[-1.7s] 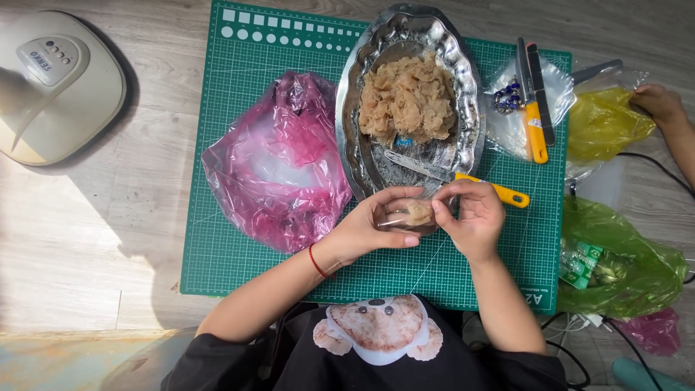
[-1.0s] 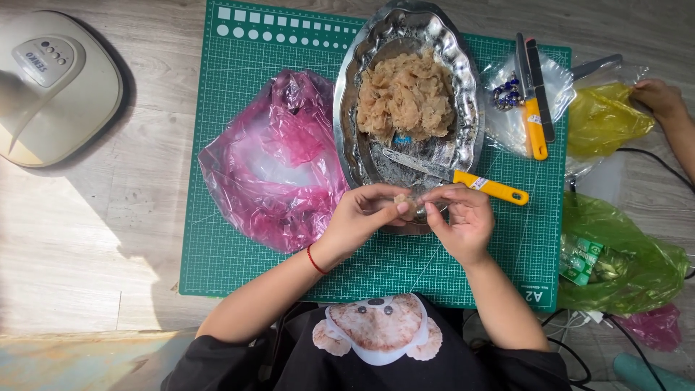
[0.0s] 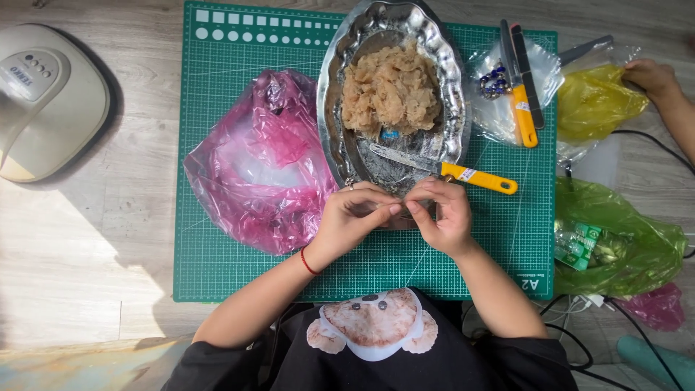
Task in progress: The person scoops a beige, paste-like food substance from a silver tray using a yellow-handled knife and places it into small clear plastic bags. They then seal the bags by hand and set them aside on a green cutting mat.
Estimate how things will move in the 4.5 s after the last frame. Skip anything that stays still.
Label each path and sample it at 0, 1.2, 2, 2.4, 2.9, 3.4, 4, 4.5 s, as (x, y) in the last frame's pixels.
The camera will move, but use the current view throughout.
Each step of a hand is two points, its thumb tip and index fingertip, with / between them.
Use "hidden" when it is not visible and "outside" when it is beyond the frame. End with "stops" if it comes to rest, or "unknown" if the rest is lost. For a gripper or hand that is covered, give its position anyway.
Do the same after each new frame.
small clear plastic bag: (397, 214) (405, 218) (405, 214) (406, 216) (409, 218) (335, 243) (303, 250) (365, 225)
left hand: (400, 211)/(399, 201) (407, 218)/(408, 218) (401, 220)/(409, 202) (398, 212)/(404, 212) (401, 213)/(411, 215) (329, 245)/(337, 241) (305, 250)/(311, 250) (366, 229)/(367, 223)
right hand: (406, 201)/(420, 182) (406, 216)/(410, 219) (419, 197)/(420, 210) (416, 200)/(418, 211) (422, 213)/(417, 215) (340, 244)/(362, 245) (312, 247)/(334, 250) (367, 223)/(382, 232)

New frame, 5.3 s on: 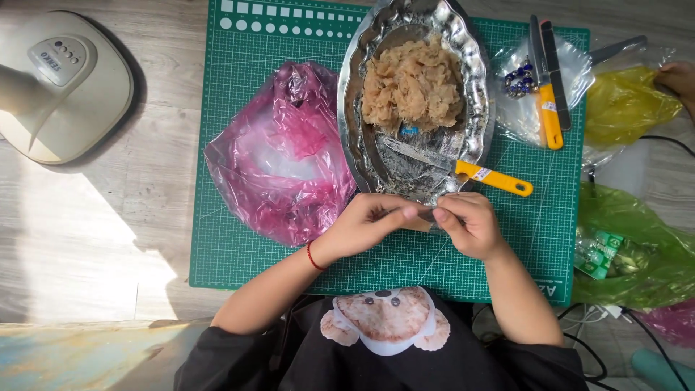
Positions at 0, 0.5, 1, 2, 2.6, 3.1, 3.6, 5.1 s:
small clear plastic bag: (421, 218) (424, 223) (414, 219) (639, 229) hidden hidden hidden hidden
left hand: (416, 211)/(428, 213) (420, 223)/(422, 222) (411, 199)/(400, 231) (423, 214)/(428, 210) (421, 211)/(415, 206) (323, 176)/(308, 134) (272, 133)/(289, 113) (401, 190)/(401, 142)
right hand: (436, 206)/(443, 229) (434, 211)/(444, 233) (429, 219)/(433, 229) (659, 237)/(644, 238) outside (669, 132)/(651, 122) (563, 197)/(537, 165) (420, 164)/(419, 171)

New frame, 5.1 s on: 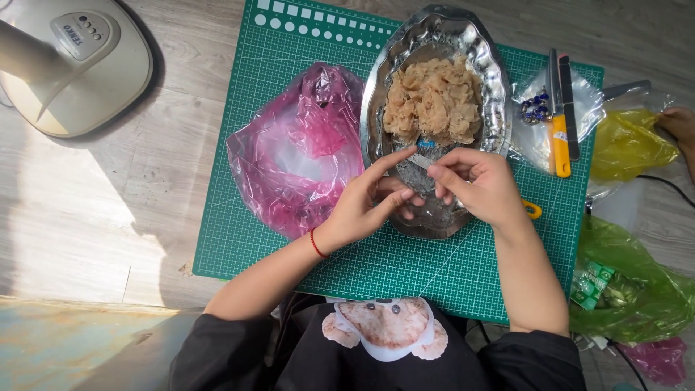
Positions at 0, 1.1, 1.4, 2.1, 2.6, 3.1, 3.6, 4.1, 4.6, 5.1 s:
yellow-handled knife: (469, 184) (469, 184) (470, 183) (485, 170) (488, 164) (482, 168) (490, 158) (484, 159) (483, 161) (491, 151)
small clear plastic bag: (418, 187) (391, 187) (356, 150) (344, 147) (349, 152) (353, 153) (360, 147) stops
left hand: (409, 194)/(414, 148) (396, 174)/(424, 159) (355, 130)/(377, 115) (332, 125)/(349, 106) (340, 128)/(358, 111) (345, 134)/(363, 117) (337, 132)/(356, 116) stops
right hand: (430, 171)/(428, 178) (515, 149)/(527, 129) (504, 221)/(513, 196) (520, 198)/(518, 185) (529, 186)/(523, 179) (521, 190)/(515, 182) (547, 179)/(538, 168) (535, 183)/(526, 172) (535, 180)/(525, 171) (543, 176)/(537, 166)

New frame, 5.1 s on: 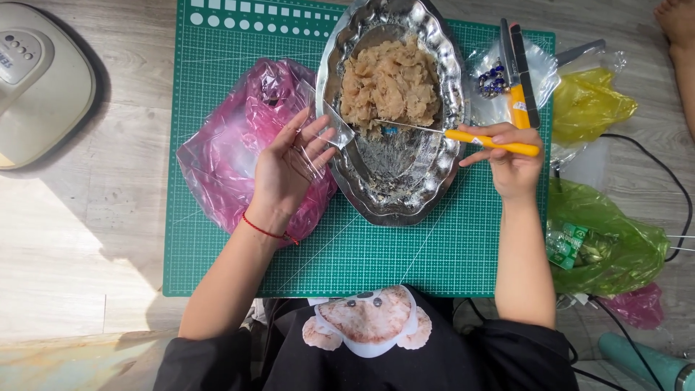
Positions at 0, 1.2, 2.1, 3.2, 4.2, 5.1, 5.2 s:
yellow-handled knife: (452, 134) (457, 146) (452, 156) (455, 176) (460, 163) (494, 149) (465, 151)
small clear plastic bag: (320, 141) (321, 147) (349, 182) (354, 173) (353, 160) (349, 166) (348, 165)
left hand: (291, 131)/(309, 112) (292, 131)/(310, 111) (340, 148)/(379, 144) (336, 149)/(373, 152) (330, 144)/(360, 135) stops
right hand: (504, 153)/(497, 143) (515, 123)/(505, 124) (515, 138)/(507, 136) (537, 184)/(525, 172) (549, 176)/(513, 168) (584, 133)/(545, 136) (533, 121)/(516, 124)

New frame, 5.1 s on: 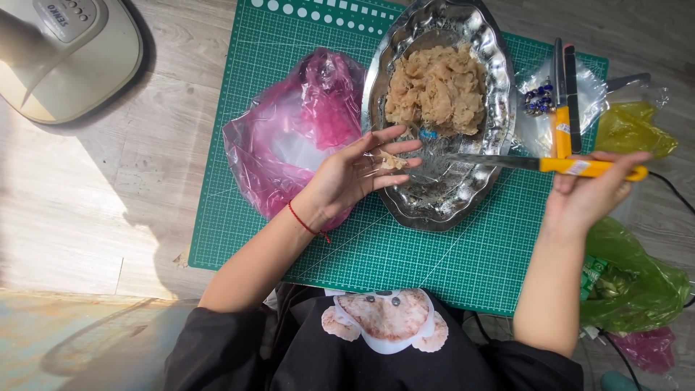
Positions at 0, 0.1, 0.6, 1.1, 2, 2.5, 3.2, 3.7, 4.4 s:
yellow-handled knife: (540, 164) (507, 163) (489, 164) (487, 163) (493, 159) (491, 166) (493, 160) (501, 164) (515, 165)
small clear plastic bag: (391, 162) (390, 161) (392, 161) (395, 165) (360, 145) (360, 145) (362, 146) (362, 146) (391, 167)
left hand: (373, 134)/(406, 130) (374, 133)/(405, 128) (375, 133)/(407, 129) (378, 134)/(412, 136) (341, 117)/(369, 112) (341, 117)/(370, 112) (344, 119)/(371, 114) (343, 118)/(369, 115) (373, 136)/(408, 139)
right hand: (637, 160)/(592, 158) (582, 142)/(563, 142) (564, 139)/(552, 148) (550, 148)/(559, 137) (529, 175)/(526, 172) (513, 190)/(515, 182) (528, 180)/(520, 170) (544, 181)/(534, 171) (576, 161)/(563, 165)

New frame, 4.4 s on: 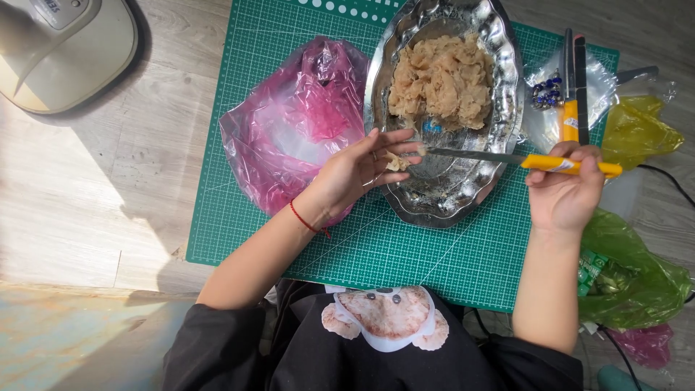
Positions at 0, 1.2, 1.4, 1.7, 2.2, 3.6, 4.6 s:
yellow-handled knife: (521, 161) (573, 166) (511, 159) (493, 155) stops
small clear plastic bag: (394, 162) (388, 156) (387, 152) (388, 150) (407, 170) (434, 218) (439, 215)
left hand: (376, 129)/(413, 133) (366, 117)/(404, 123) (364, 116)/(400, 118) (370, 160)/(400, 120) (381, 188)/(427, 147) (435, 223)/(442, 219) (431, 219)/(435, 218)
right hand: (585, 157)/(571, 161) (675, 174)/(622, 157) (597, 130)/(563, 135) (546, 131)/(556, 138) (475, 190)/(491, 175) (437, 213)/(454, 223) (445, 217)/(463, 222)

